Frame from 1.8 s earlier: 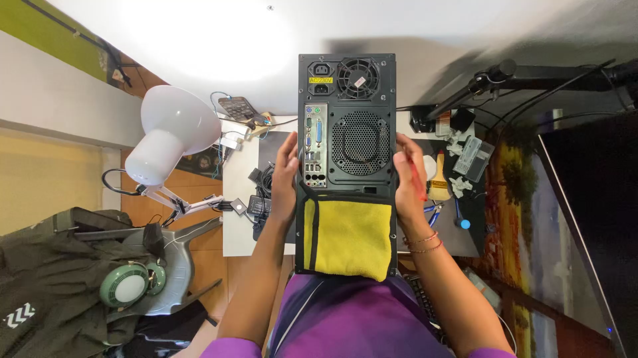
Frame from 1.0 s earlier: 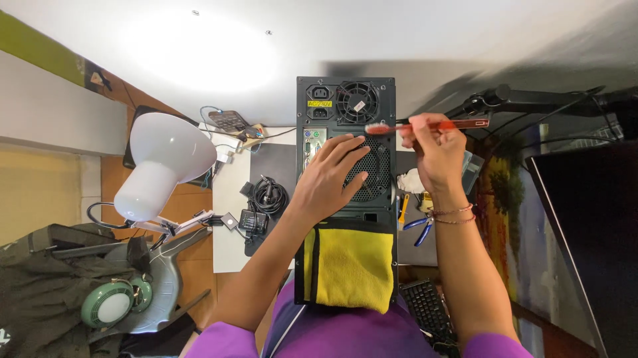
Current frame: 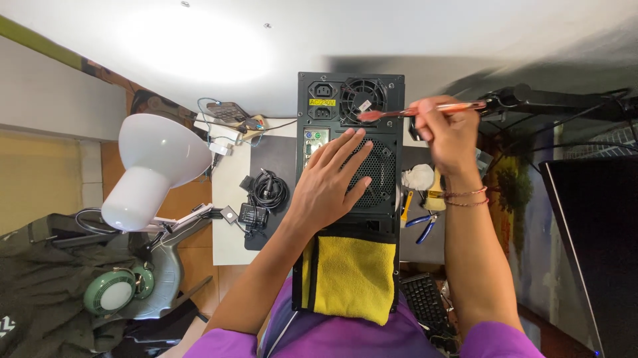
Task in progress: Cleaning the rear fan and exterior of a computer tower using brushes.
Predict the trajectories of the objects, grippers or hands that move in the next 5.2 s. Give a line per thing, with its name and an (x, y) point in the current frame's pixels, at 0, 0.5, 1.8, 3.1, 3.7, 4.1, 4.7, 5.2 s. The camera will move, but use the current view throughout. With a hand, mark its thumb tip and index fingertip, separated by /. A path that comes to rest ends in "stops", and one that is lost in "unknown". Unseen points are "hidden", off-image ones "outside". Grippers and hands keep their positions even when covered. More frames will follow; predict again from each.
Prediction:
red toothbrush: (421, 110) (422, 110) (422, 109) (436, 101) (437, 91) (430, 87) (406, 84) (401, 79)
right hand: (425, 103)/(417, 107) (425, 102)/(418, 107) (426, 100)/(415, 108) (442, 94)/(434, 102) (444, 82)/(431, 89) (436, 80)/(424, 83) (409, 77)/(400, 82) (405, 70)/(396, 77)

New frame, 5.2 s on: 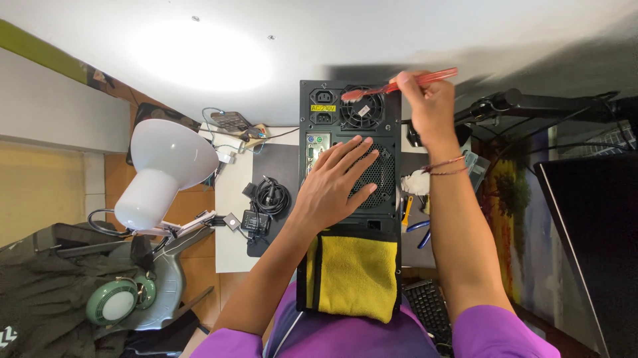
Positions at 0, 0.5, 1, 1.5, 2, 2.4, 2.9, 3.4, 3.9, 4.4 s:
red toothbrush: (400, 85) (404, 87) (404, 96) (403, 107) (400, 116) (418, 114) (448, 120) (413, 147) (411, 151) (393, 148)
left hand: (376, 187)/(375, 151) (377, 187)/(375, 152) (377, 187)/(376, 151) (377, 186)/(376, 151) (376, 186)/(374, 151) (378, 188)/(376, 152) (376, 183)/(374, 152) (376, 186)/(372, 157) (366, 181)/(364, 157) (362, 184)/(366, 159)
right hand: (403, 76)/(395, 83) (409, 77)/(402, 84) (408, 87)/(401, 95) (406, 99)/(401, 105) (402, 110)/(396, 114) (420, 107)/(416, 110) (463, 124)/(453, 115) (424, 169)/(413, 144) (422, 159)/(409, 146) (398, 153)/(388, 137)

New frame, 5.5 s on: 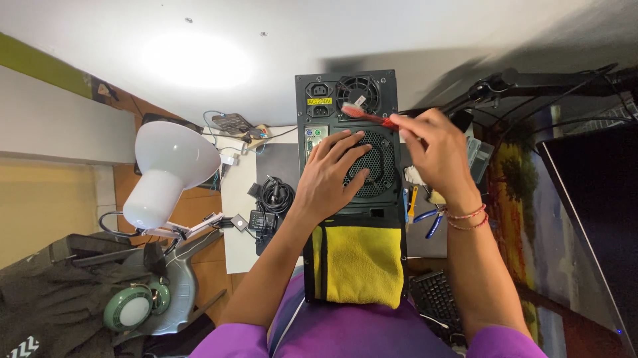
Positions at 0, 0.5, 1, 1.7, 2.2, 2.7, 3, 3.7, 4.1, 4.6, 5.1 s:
red toothbrush: (396, 125) (401, 114) (405, 111) (407, 96) (411, 99) (411, 101) (414, 97) (406, 94) (403, 80) (391, 80) (396, 81)
left hand: (367, 172)/(368, 147) (366, 172)/(366, 147) (366, 171)/(364, 147) (366, 171)/(366, 146) (378, 177)/(380, 150) (384, 174)/(388, 145) (382, 170)/(386, 144) (382, 168)/(384, 141) (382, 168)/(384, 141) (382, 167)/(384, 141) (375, 160)/(373, 130)
right hand: (404, 131)/(395, 117) (411, 116)/(411, 109) (411, 111)/(415, 104) (410, 99)/(412, 87) (408, 101)/(418, 91) (406, 105)/(418, 95) (414, 101)/(427, 88) (399, 99)/(411, 91) (399, 81)/(409, 74) (386, 83)/(398, 77) (391, 83)/(405, 82)

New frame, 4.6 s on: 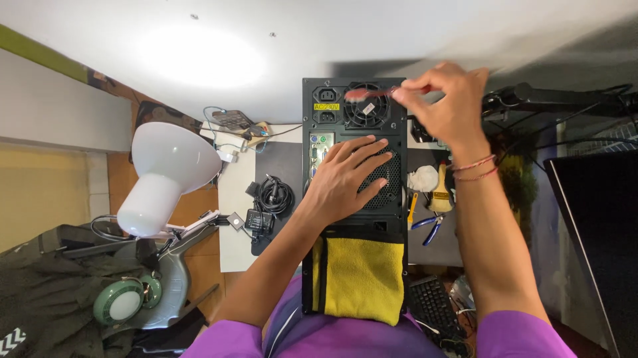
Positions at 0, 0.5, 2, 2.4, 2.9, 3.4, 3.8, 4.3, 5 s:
red toothbrush: (401, 92) (405, 92) (427, 100) (431, 101) (428, 113) (430, 123) (422, 124) (422, 124) (424, 119)
left hand: (386, 181)/(389, 154) (379, 174)/(378, 143) (373, 162)/(363, 122) (373, 162)/(362, 123) (373, 162)/(363, 122) (373, 163)/(362, 124) (373, 163)/(361, 124) (370, 160)/(360, 127) (365, 158)/(347, 118)
right hand: (395, 95)/(408, 89) (400, 95)/(415, 94) (426, 103)/(441, 104) (429, 104)/(444, 108) (424, 115)/(441, 113) (425, 124)/(441, 124) (418, 125)/(433, 124) (417, 126)/(432, 125) (419, 124)/(434, 120)

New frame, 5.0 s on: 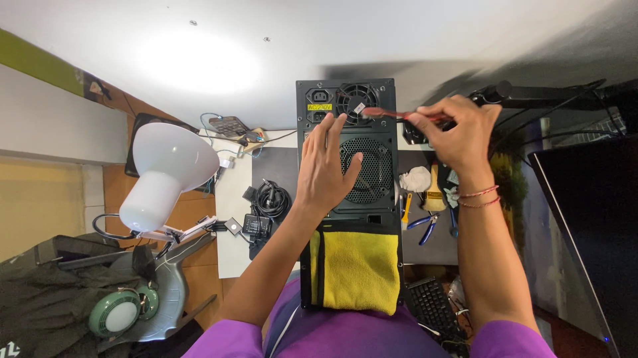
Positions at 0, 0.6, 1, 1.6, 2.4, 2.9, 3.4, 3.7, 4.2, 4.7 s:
red toothbrush: (415, 115) (407, 118) (397, 117) (392, 104) (388, 95) (383, 94) (392, 91) (400, 88) (422, 91) (426, 95)
left hand: (359, 153)/(341, 115) (358, 153)/(338, 111) (355, 151)/(332, 110) (352, 152)/(325, 106) (352, 151)/(326, 107) (352, 151)/(325, 107) (352, 150)/(325, 107) (353, 152)/(326, 107) (354, 153)/(333, 112) (361, 158)/(353, 128)
right hand: (410, 119)/(424, 116) (402, 121)/(416, 118) (390, 121)/(403, 119) (387, 106)/(399, 105) (380, 99)/(394, 98) (376, 97)/(390, 98) (385, 93)/(399, 93) (392, 91)/(407, 92) (420, 94)/(432, 93) (422, 96)/(437, 98)

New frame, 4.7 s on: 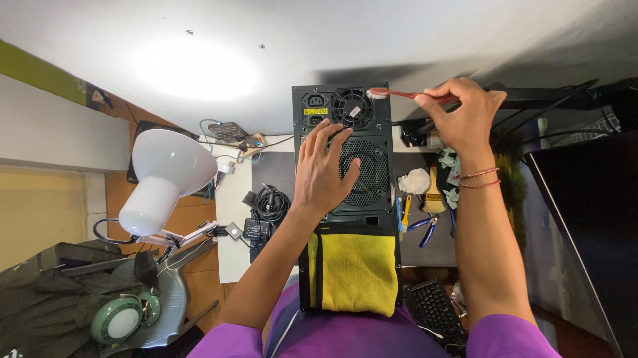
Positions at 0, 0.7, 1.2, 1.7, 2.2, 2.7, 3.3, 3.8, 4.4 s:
red toothbrush: (420, 96) (418, 107) (418, 113) (418, 114) (423, 124) (416, 121) (425, 102) (415, 89) (390, 91)
left hand: (357, 160)/(348, 131) (358, 160)/(349, 130) (356, 159)/(347, 130) (357, 160)/(347, 131) (357, 159)/(348, 130) (357, 160)/(348, 130) (357, 159)/(348, 130) (352, 154)/(339, 127) (340, 148)/(302, 108)
right hand: (415, 98)/(430, 99) (414, 109)/(426, 108) (415, 115)/(427, 113) (414, 117)/(427, 113) (420, 128)/(432, 123) (413, 124)/(424, 120) (421, 104)/(435, 102) (410, 91)/(423, 88) (384, 94)/(396, 93)

